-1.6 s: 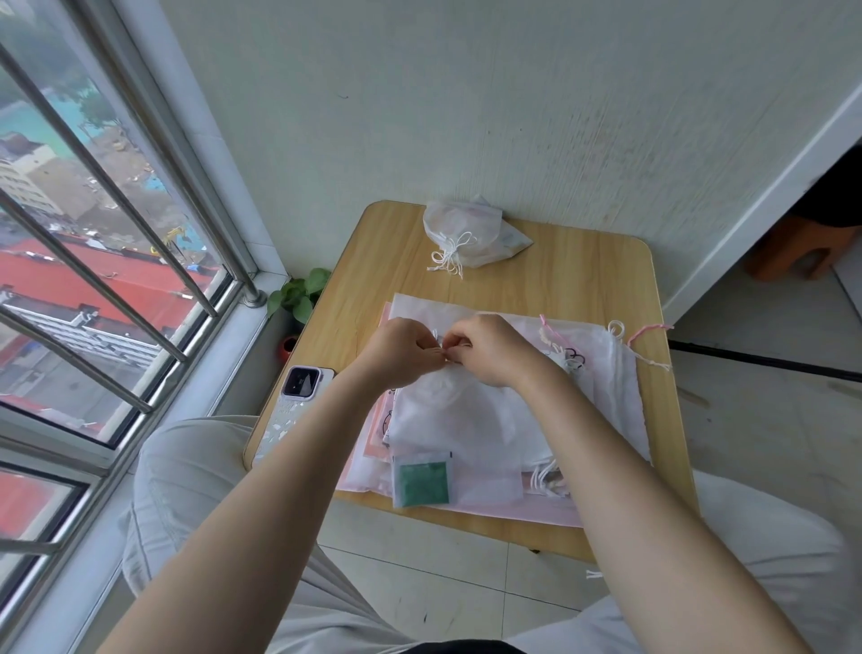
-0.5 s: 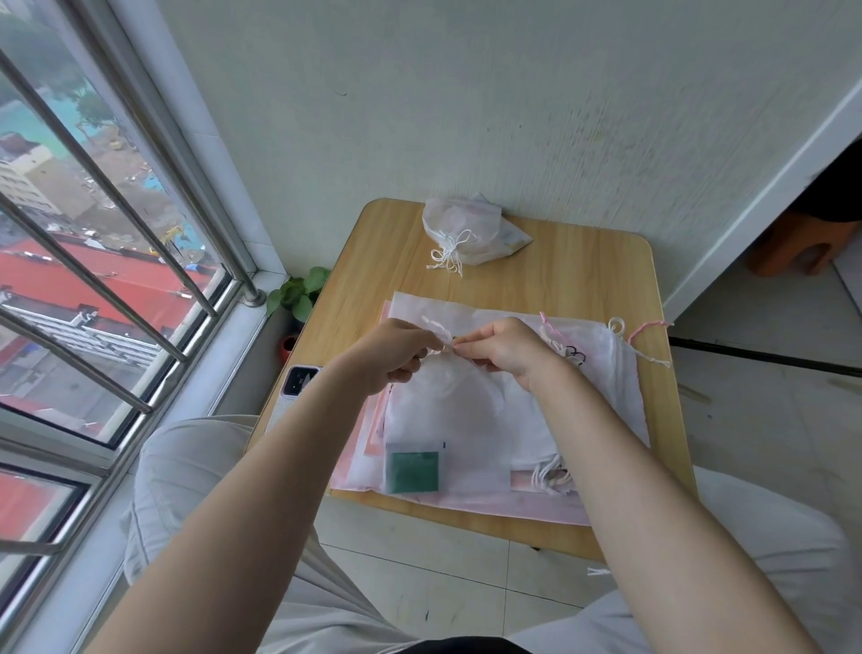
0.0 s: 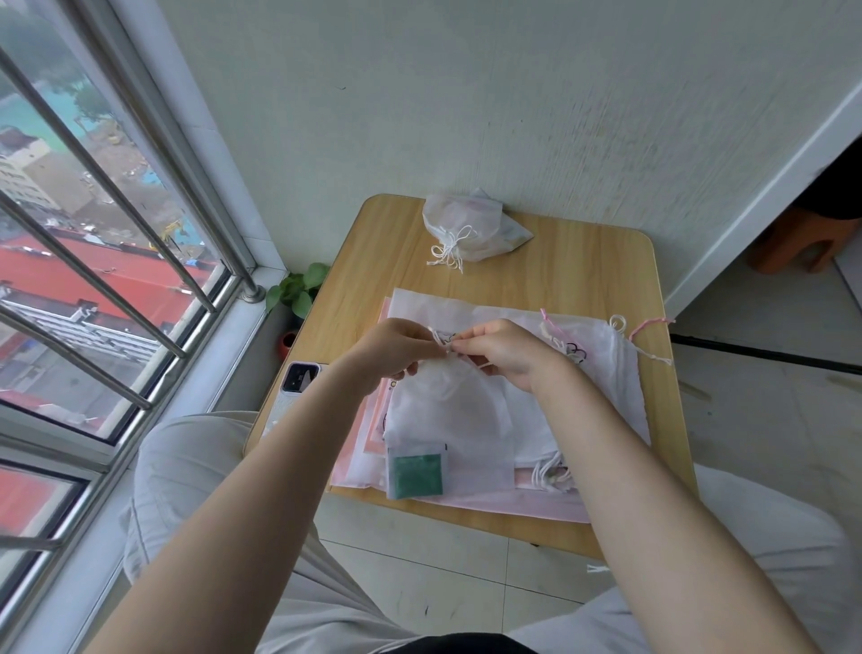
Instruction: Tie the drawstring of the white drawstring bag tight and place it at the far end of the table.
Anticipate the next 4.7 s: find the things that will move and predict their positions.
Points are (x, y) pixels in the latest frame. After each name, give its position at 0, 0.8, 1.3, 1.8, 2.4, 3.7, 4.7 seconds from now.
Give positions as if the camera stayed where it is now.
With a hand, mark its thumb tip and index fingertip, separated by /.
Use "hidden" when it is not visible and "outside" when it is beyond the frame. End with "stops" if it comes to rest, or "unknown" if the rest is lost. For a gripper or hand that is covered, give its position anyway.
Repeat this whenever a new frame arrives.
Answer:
white drawstring bag with green packet: (448, 429) (459, 420) (459, 423) (437, 418) (430, 417) (439, 436) (444, 439)
left hand: (444, 351)/(435, 357) (442, 333)/(436, 344) (434, 347)/(435, 334) (414, 324)/(412, 309) (422, 346)/(432, 329) (437, 349)/(441, 355) (426, 346)/(434, 367)
right hand: (449, 348)/(450, 351) (442, 343)/(443, 322) (450, 333)/(448, 315) (457, 339)/(458, 323) (479, 325)/(456, 317) (430, 377)/(452, 371) (432, 355)/(437, 349)

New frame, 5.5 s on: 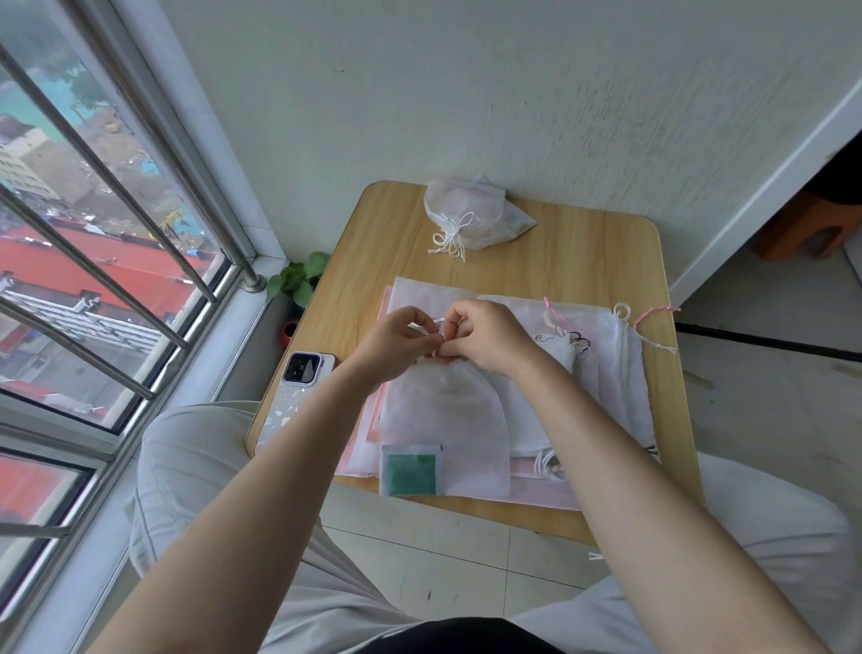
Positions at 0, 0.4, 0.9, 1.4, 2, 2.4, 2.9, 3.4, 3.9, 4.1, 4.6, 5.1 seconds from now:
white drawstring bag with green packet: (446, 429) (462, 427) (458, 425) (429, 428) (417, 419) (416, 400) (466, 356) (478, 201) (482, 213) stops
white drawstring bag with brown packet: (523, 421) (523, 421) (523, 421) (523, 421) (523, 421) (523, 421) (523, 421) (523, 421) (503, 393) (501, 403) (447, 385) (434, 429)
left hand: (440, 337)/(433, 336) (444, 343)/(436, 347) (438, 345)/(432, 345) (441, 343)/(443, 340) (442, 336)/(436, 351) (428, 329)/(417, 336) (459, 288)/(439, 287) (447, 271)/(445, 280) (450, 327)/(455, 327) (451, 329)/(457, 326) (427, 335)/(430, 337) (408, 298)/(410, 335)
right hand: (445, 354)/(451, 340) (442, 345)/(445, 337) (455, 331)/(448, 340) (448, 345)/(453, 347) (450, 341)/(454, 342) (472, 317)/(475, 317) (475, 303)/(484, 303) (479, 245)/(470, 244) (508, 336)/(493, 337) (513, 336)/(502, 344) (479, 307)/(502, 294) (412, 350)/(404, 351)

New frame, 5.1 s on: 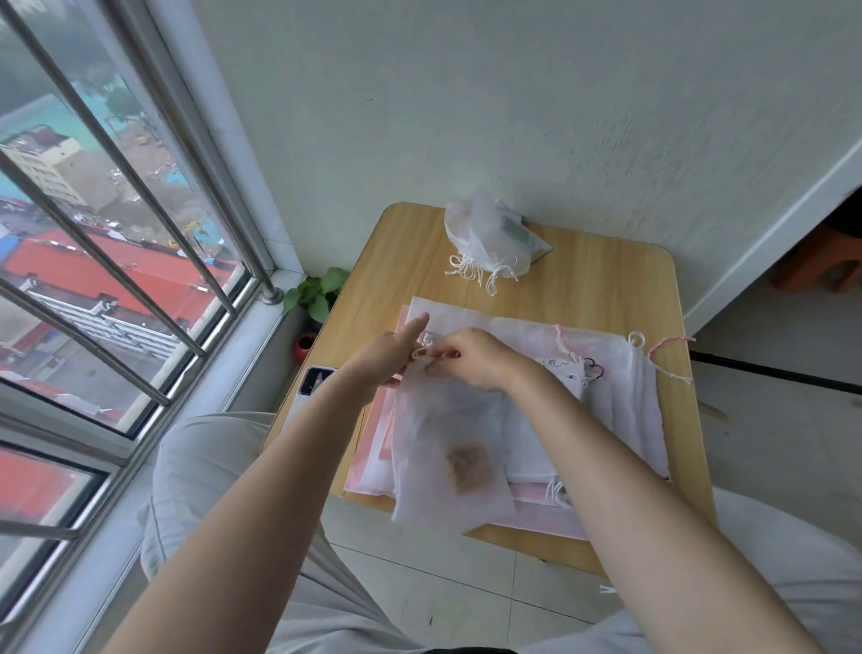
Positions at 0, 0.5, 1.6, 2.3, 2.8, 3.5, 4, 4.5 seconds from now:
left hand: (425, 319)/(426, 354) (372, 328)/(378, 330) (401, 351)/(392, 365) (423, 339)/(397, 376) (447, 334)/(457, 343) (468, 336)/(473, 355) (461, 344)/(458, 351) (458, 359)/(466, 350)
right hand: (427, 370)/(420, 371) (473, 334)/(489, 374) (501, 322)/(503, 331) (477, 347)/(475, 371) (459, 353)/(463, 361) (481, 308)/(477, 341) (456, 359)/(465, 370) (474, 346)/(464, 354)

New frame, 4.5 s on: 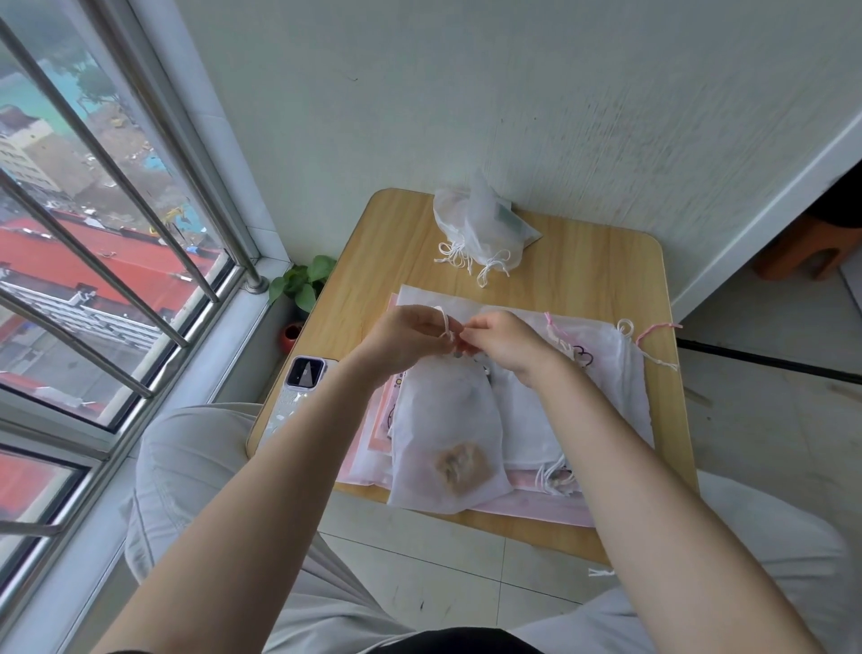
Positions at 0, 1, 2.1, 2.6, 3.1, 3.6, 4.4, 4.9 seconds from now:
left hand: (447, 348)/(455, 339) (451, 329)/(449, 338) (408, 329)/(399, 327) (444, 320)/(437, 348) (456, 330)/(451, 345) (444, 330)/(449, 353) (439, 335)/(441, 345) (450, 330)/(433, 331)
right hand: (463, 335)/(454, 343) (477, 312)/(477, 321) (448, 360)/(458, 362) (451, 354)/(460, 355) (454, 340)/(463, 352) (461, 323)/(451, 307) (451, 349)/(462, 335) (453, 347)/(459, 335)

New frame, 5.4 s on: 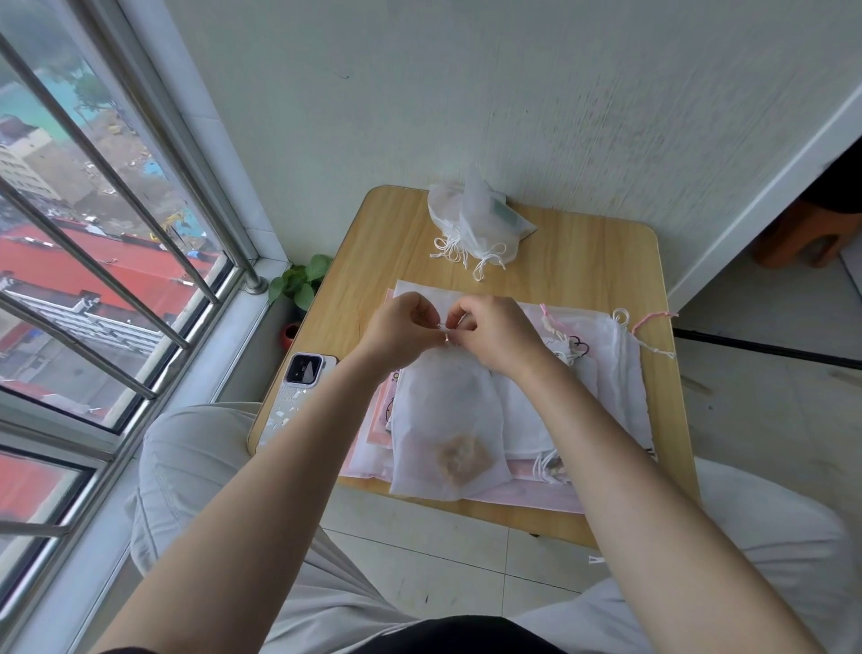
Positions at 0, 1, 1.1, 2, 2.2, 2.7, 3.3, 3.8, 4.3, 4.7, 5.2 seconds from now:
white drawstring bag with brown packet: (448, 425) (443, 431) (444, 432) (441, 420) (444, 423) (488, 258) (472, 209) (479, 218) stops
white drawstring bag with black loops: (521, 415) (521, 415) (521, 415) (521, 415) (521, 415) (521, 415) (521, 415) (493, 402) (478, 381) (466, 391) (450, 404)
left hand: (445, 336)/(434, 326) (449, 340)/(445, 345) (448, 342)/(445, 346) (409, 335)/(405, 348) (454, 340)/(447, 326) (470, 226)/(467, 230) (440, 228)/(422, 229) (470, 360)/(472, 339) (459, 327)/(453, 330) (450, 315)/(446, 336) (428, 302)/(427, 339)
right hand: (448, 331)/(449, 329) (453, 340)/(452, 345) (453, 341)/(449, 345) (473, 341)/(471, 333) (469, 327)/(464, 320) (524, 237)/(520, 241) (499, 205)/(496, 184) (528, 345)/(513, 352) (494, 317)/(496, 287) (480, 333)/(477, 329) (466, 334)/(442, 337)

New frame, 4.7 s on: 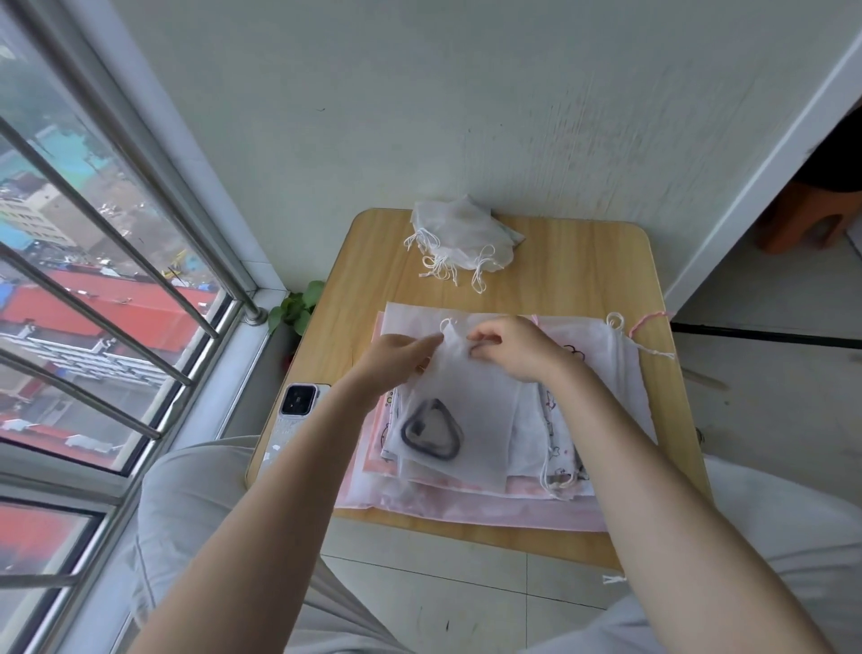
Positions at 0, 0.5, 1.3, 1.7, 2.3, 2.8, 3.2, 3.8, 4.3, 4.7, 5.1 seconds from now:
white drawstring bag with black loops: (458, 411) (443, 427) (443, 447) (471, 444) (471, 436) (473, 446) (476, 451) stops
left hand: (437, 335)/(436, 356) (414, 323)/(417, 361) (344, 333)/(356, 329) (385, 359)/(384, 383) (387, 309)/(373, 289) (420, 360)/(401, 386) (441, 345)/(449, 351) (457, 350)/(466, 368) (454, 362)/(456, 356) (449, 369)/(456, 352) (446, 357)/(445, 350)
right hand: (470, 351)/(467, 347) (455, 353)/(431, 358) (484, 341)/(482, 371) (484, 346)/(512, 350) (475, 283)/(471, 280) (439, 351)/(466, 375) (457, 345)/(460, 356) (458, 322)/(465, 356) (452, 368)/(459, 375) (471, 354)/(458, 349) (452, 366)/(451, 352)

